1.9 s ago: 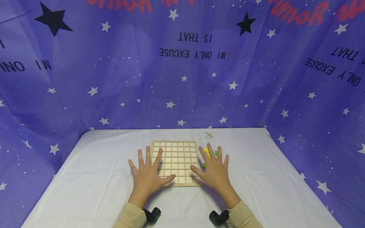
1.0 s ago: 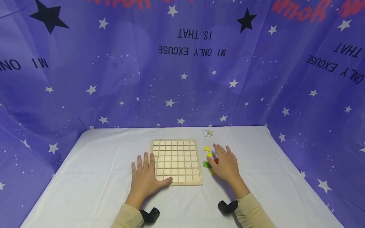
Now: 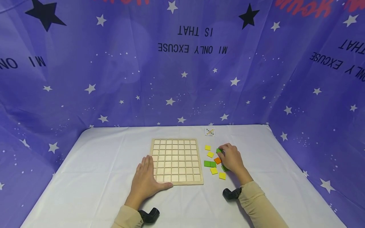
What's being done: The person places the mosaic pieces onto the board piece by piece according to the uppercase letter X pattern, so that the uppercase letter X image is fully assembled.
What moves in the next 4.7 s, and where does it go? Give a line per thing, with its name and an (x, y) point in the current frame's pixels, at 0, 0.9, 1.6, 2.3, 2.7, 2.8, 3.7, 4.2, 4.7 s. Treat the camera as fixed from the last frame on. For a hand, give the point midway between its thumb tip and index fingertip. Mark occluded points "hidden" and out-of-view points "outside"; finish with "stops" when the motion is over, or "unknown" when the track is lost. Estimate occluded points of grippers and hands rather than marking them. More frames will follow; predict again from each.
green square tile: (219, 151) (181, 146) (163, 147) stops
right hand: (218, 151) (180, 147) (161, 147) (160, 146) (160, 147) (161, 148) (199, 151) (205, 164) (203, 161)

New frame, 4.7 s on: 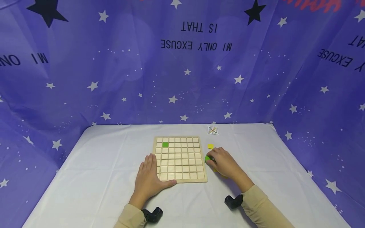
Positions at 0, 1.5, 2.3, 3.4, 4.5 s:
green square tile: (208, 158) (172, 150) stops
right hand: (205, 160) (168, 151) (186, 148) (220, 160) (219, 160)

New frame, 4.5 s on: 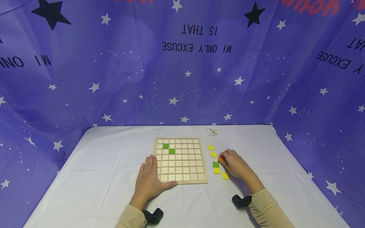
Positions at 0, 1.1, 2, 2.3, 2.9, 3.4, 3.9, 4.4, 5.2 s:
orange square tile: (221, 159) (183, 158) (178, 157) stops
green square tile: (216, 165) (216, 165) (216, 165) (216, 165) (216, 164) (215, 164) (215, 163) (216, 163) (208, 162)
right hand: (219, 161) (181, 160) (176, 158) (176, 158) (190, 157) (213, 161) (214, 163) (214, 164) (206, 164)

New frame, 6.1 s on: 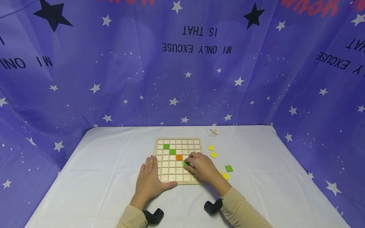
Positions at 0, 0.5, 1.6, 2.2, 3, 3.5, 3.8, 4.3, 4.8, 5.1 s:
green square tile: (229, 168) (229, 168) (229, 168) (229, 168) (228, 166) (210, 163) (198, 167) (193, 170) stops
right hand: (183, 166) (183, 165) (197, 165) (226, 165) (227, 168) (209, 166) (197, 169) (192, 172) stops

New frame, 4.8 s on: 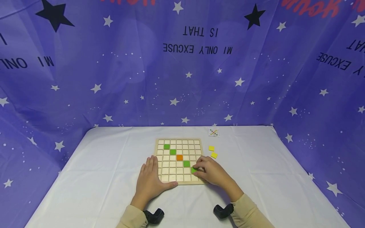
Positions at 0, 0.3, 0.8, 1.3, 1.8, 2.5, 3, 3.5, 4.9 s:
yellow square tile: (214, 155) (214, 155) (214, 155) (214, 155) (214, 155) (207, 151) (197, 149) (193, 147) (191, 147)
right hand: (192, 173) (192, 172) (193, 169) (213, 154) (213, 157) (206, 153) (195, 151) (191, 149) (191, 149)

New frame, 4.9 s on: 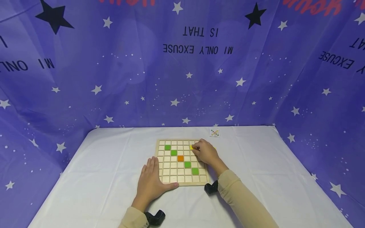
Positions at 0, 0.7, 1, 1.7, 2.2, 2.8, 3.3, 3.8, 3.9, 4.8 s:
yellow square tile: (213, 149) (213, 149) (212, 148) (197, 150) (188, 152) stops
right hand: (191, 149) (211, 148) (211, 150) (196, 152) (187, 154) (185, 154) (184, 154) (186, 155) (188, 155) (213, 169)

